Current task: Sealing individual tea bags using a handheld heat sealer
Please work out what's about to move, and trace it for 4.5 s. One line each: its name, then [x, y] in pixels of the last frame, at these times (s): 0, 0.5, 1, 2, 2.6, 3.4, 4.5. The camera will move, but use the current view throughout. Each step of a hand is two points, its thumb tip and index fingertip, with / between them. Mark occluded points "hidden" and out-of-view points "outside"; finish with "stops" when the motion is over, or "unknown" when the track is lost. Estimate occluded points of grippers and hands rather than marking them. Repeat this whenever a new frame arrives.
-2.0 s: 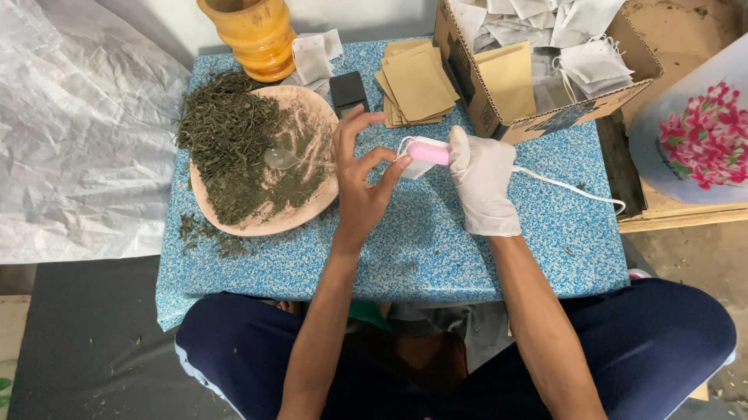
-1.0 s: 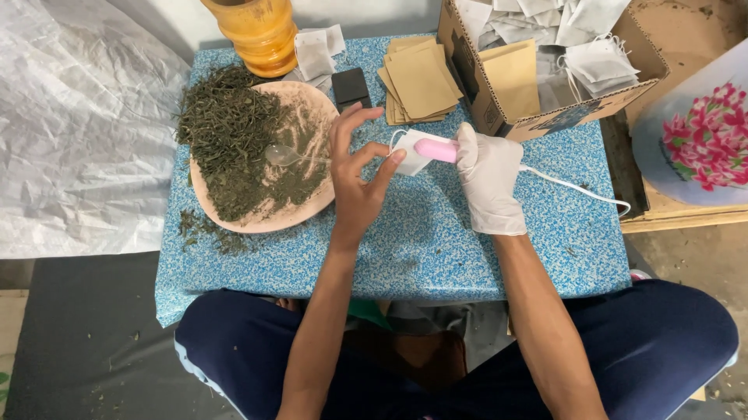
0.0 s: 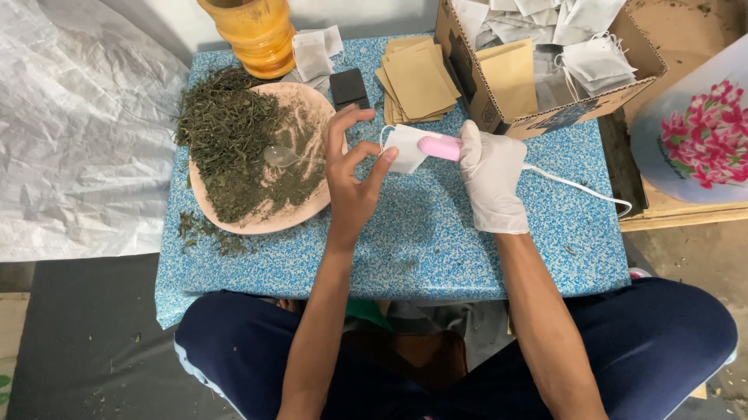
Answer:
white drawstring tea bag: [406, 148] [402, 150] [402, 148] [392, 139] [410, 146] [408, 153] [403, 157]
left hand: [395, 147]/[387, 163] [391, 147]/[385, 163] [390, 146]/[383, 163] [378, 145]/[377, 156] [400, 149]/[394, 160] [401, 151]/[395, 160] [392, 152]/[399, 131]
right hand: [468, 126]/[462, 156] [470, 125]/[464, 153] [472, 123]/[462, 153] [422, 158]/[445, 143] [413, 169]/[439, 144] [412, 165]/[438, 145] [414, 163]/[437, 154]

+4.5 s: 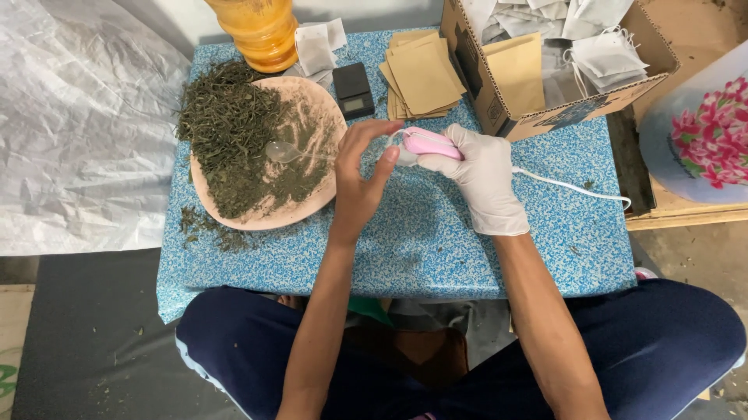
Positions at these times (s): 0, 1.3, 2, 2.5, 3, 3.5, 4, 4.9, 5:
pink handheld heat sealer: [438, 144] [425, 153] [435, 148] [438, 148] [439, 148] [442, 149] stops
left hand: [396, 148]/[404, 126] [412, 154]/[412, 145] [413, 152]/[406, 163] [413, 153]/[406, 163] [411, 152]/[404, 163] [409, 151]/[403, 161] [407, 150]/[401, 160] [396, 145]/[393, 156] [395, 146]/[393, 156]
right hand: [418, 159]/[442, 150] [432, 134]/[449, 160] [453, 129]/[459, 163] [459, 128]/[462, 163] [461, 130]/[459, 160] [462, 129]/[457, 157] stops

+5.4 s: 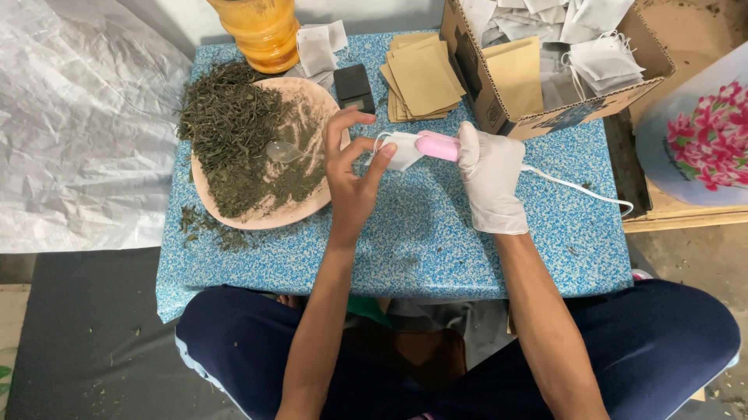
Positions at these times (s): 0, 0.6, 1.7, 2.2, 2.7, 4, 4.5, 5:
pink handheld heat sealer: [445, 147] [448, 146] [442, 141] [439, 143] [438, 147] [436, 147] [428, 155] [421, 155]
white drawstring tea bag: [401, 150] [399, 150] [399, 149] [407, 158] [405, 158] [408, 159] [404, 168] [394, 168]
left hand: [392, 144]/[388, 156] [387, 142]/[384, 154] [392, 139]/[398, 144] [402, 145]/[404, 147] [400, 146]/[393, 147] [405, 150]/[399, 154] [408, 156]/[408, 153] [420, 163]/[409, 153]
right hand: [466, 127]/[461, 156] [467, 126]/[462, 154] [417, 159]/[453, 150] [414, 160]/[449, 151] [414, 157]/[448, 156] [412, 158]/[448, 158] [406, 169]/[443, 169] [422, 143]/[448, 168]

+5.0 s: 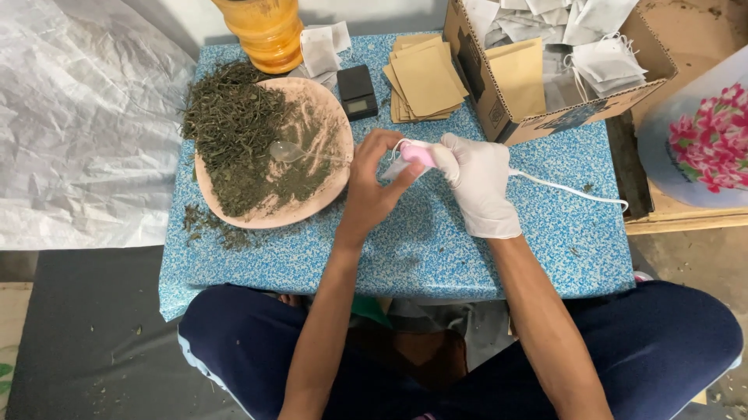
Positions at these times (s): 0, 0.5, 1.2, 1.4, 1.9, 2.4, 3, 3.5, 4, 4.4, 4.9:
pink handheld heat sealer: [424, 155] [435, 151] [438, 152] stops
white drawstring tea bag: [397, 168] [423, 164] [421, 162] [420, 163] [419, 162] [417, 161] [408, 157] [402, 152] [395, 150] [364, 127] [396, 149]
left hand: [423, 164]/[412, 153] [420, 157]/[414, 166] [416, 154]/[413, 165] [415, 154]/[412, 165] [415, 155]/[410, 164] [412, 154]/[409, 164] [401, 149]/[401, 156] [392, 146]/[391, 152] [382, 142]/[385, 149] [356, 133]/[361, 132] [386, 142]/[383, 130]
right hand: [425, 144]/[451, 168] [446, 138]/[460, 166] [454, 136]/[460, 166] [453, 140]/[461, 167] [456, 137]/[461, 168] [457, 132]/[462, 167] [459, 136]/[466, 167] [456, 137]/[466, 167] [453, 139]/[461, 166] [447, 138]/[456, 161] [423, 166]/[446, 148]

